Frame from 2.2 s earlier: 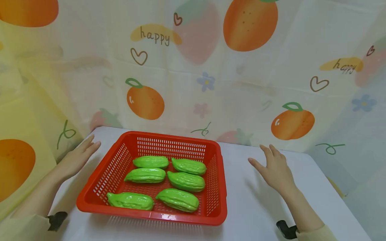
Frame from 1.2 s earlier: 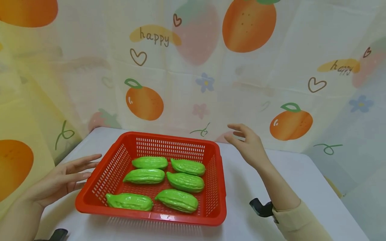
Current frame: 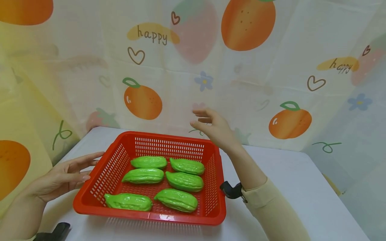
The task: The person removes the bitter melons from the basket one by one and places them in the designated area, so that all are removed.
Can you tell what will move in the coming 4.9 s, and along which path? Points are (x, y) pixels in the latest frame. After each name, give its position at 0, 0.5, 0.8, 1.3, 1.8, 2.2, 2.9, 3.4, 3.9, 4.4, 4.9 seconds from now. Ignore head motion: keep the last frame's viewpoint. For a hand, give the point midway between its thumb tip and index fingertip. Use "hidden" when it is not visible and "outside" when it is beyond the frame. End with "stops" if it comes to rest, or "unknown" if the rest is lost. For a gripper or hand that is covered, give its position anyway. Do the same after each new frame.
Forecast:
right hand: (188, 117) (166, 121) (155, 124) (145, 132) (145, 142) (145, 146) (147, 155) (149, 160) (149, 159) (148, 158) (149, 156)

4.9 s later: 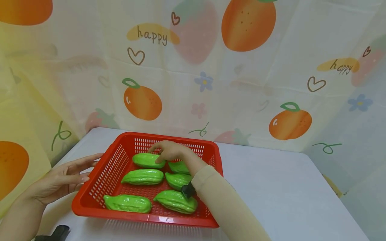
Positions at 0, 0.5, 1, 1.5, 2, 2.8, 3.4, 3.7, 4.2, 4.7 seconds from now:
green bitter melon: (149, 161) (148, 156) (148, 147) (146, 141) (150, 131) (162, 118) (175, 111) (184, 107) (203, 109) (215, 115)
right hand: (148, 157) (148, 153) (148, 145) (147, 138) (151, 131) (164, 120) (176, 113) (186, 110) (204, 112) (216, 118)

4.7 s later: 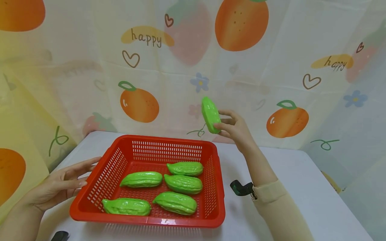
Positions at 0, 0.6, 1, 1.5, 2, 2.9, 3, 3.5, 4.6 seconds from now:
green bitter melon: (211, 115) (224, 123) (230, 128) (235, 137) (237, 145) (236, 153) stops
right hand: (212, 118) (224, 127) (229, 132) (234, 140) (235, 147) (236, 155) (236, 156) stops

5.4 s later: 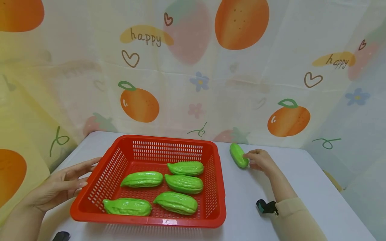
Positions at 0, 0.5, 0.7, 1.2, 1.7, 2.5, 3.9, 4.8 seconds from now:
right hand: (242, 155) (245, 147) (244, 143) (239, 136) (228, 129) (202, 121) (157, 134) (142, 150)

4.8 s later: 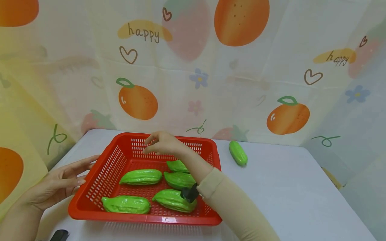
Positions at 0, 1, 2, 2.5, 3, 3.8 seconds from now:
right hand: (140, 148) (141, 167) (143, 174) (144, 174) (144, 172) (143, 168)

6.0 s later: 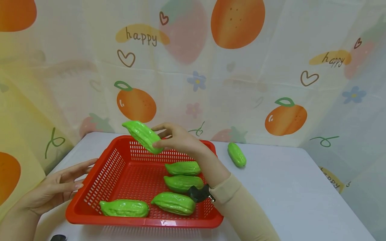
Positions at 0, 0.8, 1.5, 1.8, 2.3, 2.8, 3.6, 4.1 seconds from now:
green bitter melon: (144, 137) (158, 128) (176, 125) (184, 126) (198, 125) (216, 126) (235, 131) (246, 135)
right hand: (149, 138) (163, 130) (178, 129) (187, 129) (200, 130) (218, 130) (236, 135) (246, 138)

